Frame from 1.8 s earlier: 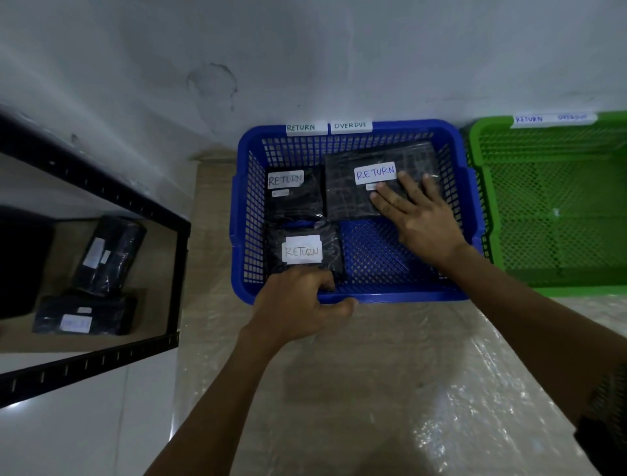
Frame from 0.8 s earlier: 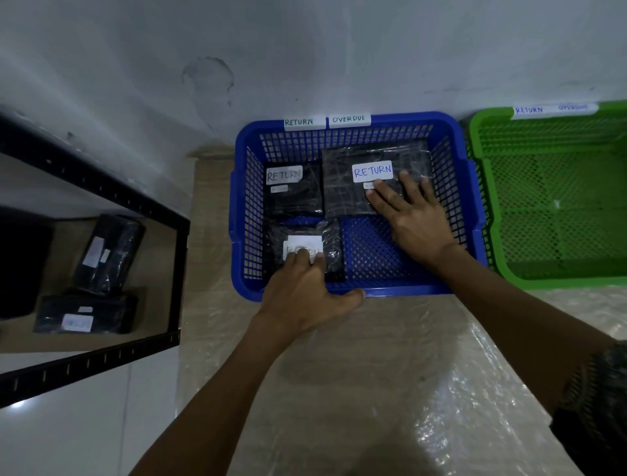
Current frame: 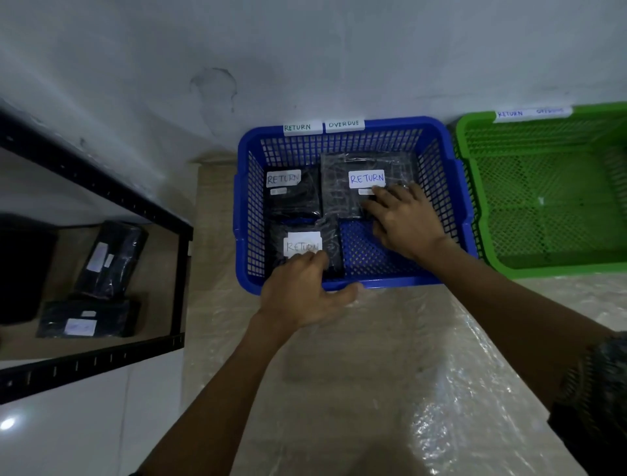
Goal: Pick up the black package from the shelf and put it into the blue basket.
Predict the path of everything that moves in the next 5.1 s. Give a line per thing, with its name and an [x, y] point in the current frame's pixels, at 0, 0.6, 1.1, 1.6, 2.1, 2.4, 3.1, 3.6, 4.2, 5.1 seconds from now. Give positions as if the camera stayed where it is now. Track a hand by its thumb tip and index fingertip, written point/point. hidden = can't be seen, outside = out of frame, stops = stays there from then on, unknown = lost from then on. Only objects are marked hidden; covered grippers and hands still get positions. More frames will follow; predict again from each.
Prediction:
left hand: [359, 283]/[324, 272] [338, 312]/[319, 291] outside unknown
right hand: [382, 233]/[377, 209] [380, 277]/[376, 248] outside unknown

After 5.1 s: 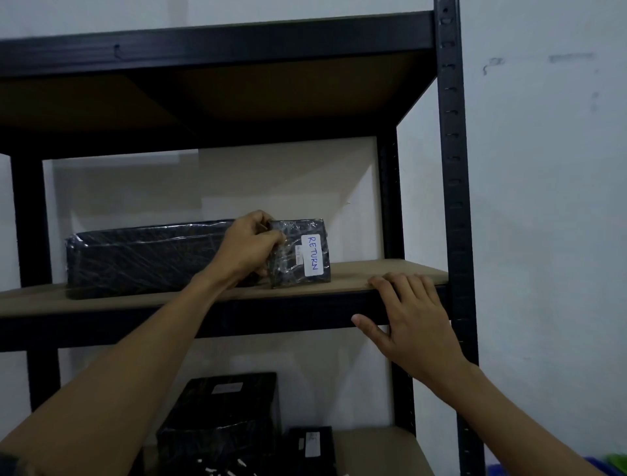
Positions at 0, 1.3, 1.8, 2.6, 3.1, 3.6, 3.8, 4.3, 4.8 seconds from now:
thin square black package: [299, 252] outside hidden outside outside outside outside outside outside
left hand: [280, 235]/[280, 230] outside unknown
right hand: [357, 311]/[376, 288] outside unknown

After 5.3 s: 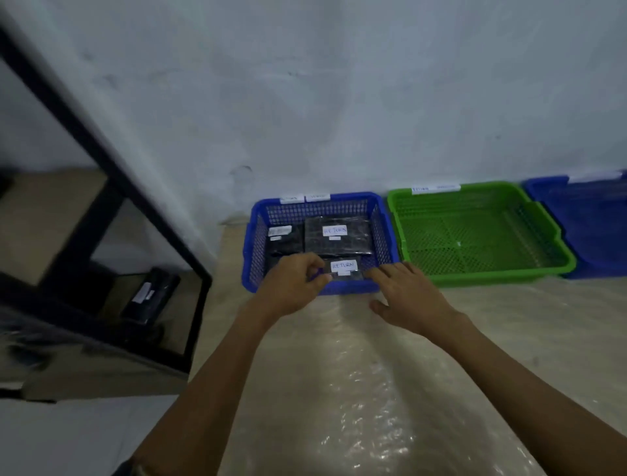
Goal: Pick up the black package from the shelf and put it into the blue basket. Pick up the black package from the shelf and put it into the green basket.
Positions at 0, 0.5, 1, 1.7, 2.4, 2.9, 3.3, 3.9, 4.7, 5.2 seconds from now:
left hand: [330, 275]/[323, 269] [160, 443]/[142, 372] unknown
right hand: [371, 303]/[368, 274] [282, 433]/[271, 352] unknown

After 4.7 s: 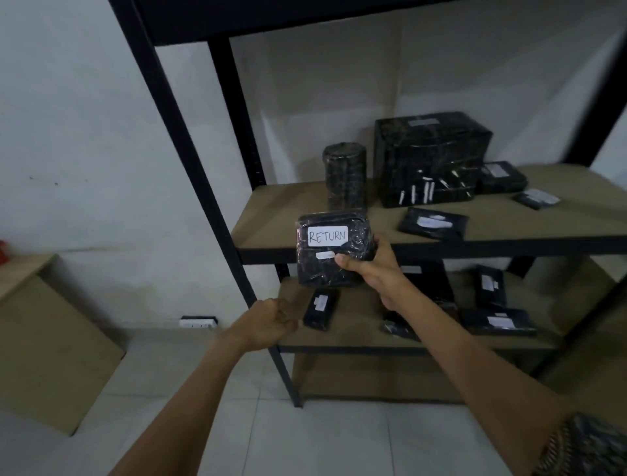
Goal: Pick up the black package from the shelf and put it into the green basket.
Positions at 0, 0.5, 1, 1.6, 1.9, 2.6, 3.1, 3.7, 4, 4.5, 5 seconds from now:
thick square black package: [334, 249] [494, 402] outside outside outside outside outside outside outside outside outside
left hand: [297, 323]/[288, 323] [409, 468]/[391, 465] outside outside outside outside outside outside outside outside outside
right hand: [333, 260]/[359, 236] [521, 451]/[537, 390] outside outside outside outside outside outside outside outside outside

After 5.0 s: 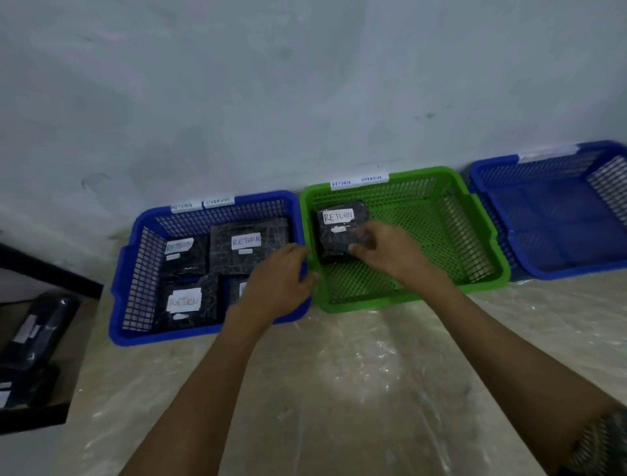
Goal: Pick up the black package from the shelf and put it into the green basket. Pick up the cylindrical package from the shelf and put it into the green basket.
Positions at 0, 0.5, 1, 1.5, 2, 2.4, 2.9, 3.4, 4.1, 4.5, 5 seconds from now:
left hand: [317, 270]/[309, 245] [202, 435]/[199, 383] outside unknown
right hand: [349, 246]/[358, 238] [288, 413]/[299, 379] outside unknown

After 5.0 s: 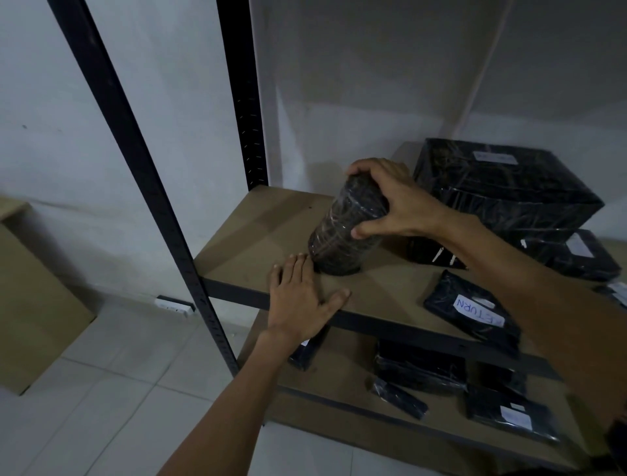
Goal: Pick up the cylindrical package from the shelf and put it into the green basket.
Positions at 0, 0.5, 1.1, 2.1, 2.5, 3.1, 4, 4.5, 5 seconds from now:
black cylindrical package: [348, 226] [362, 231] [354, 243] [376, 237] [374, 235] [366, 238] outside outside hidden
left hand: [345, 286]/[307, 252] [345, 287]/[310, 253] [345, 287]/[309, 254] [344, 287]/[313, 259] [343, 288]/[312, 259] [344, 290]/[316, 263] outside outside unknown
right hand: [350, 231]/[347, 175] [365, 233]/[364, 183] [358, 208]/[373, 217] [360, 275]/[387, 224] [338, 242]/[410, 196] [351, 273]/[389, 205] outside unknown

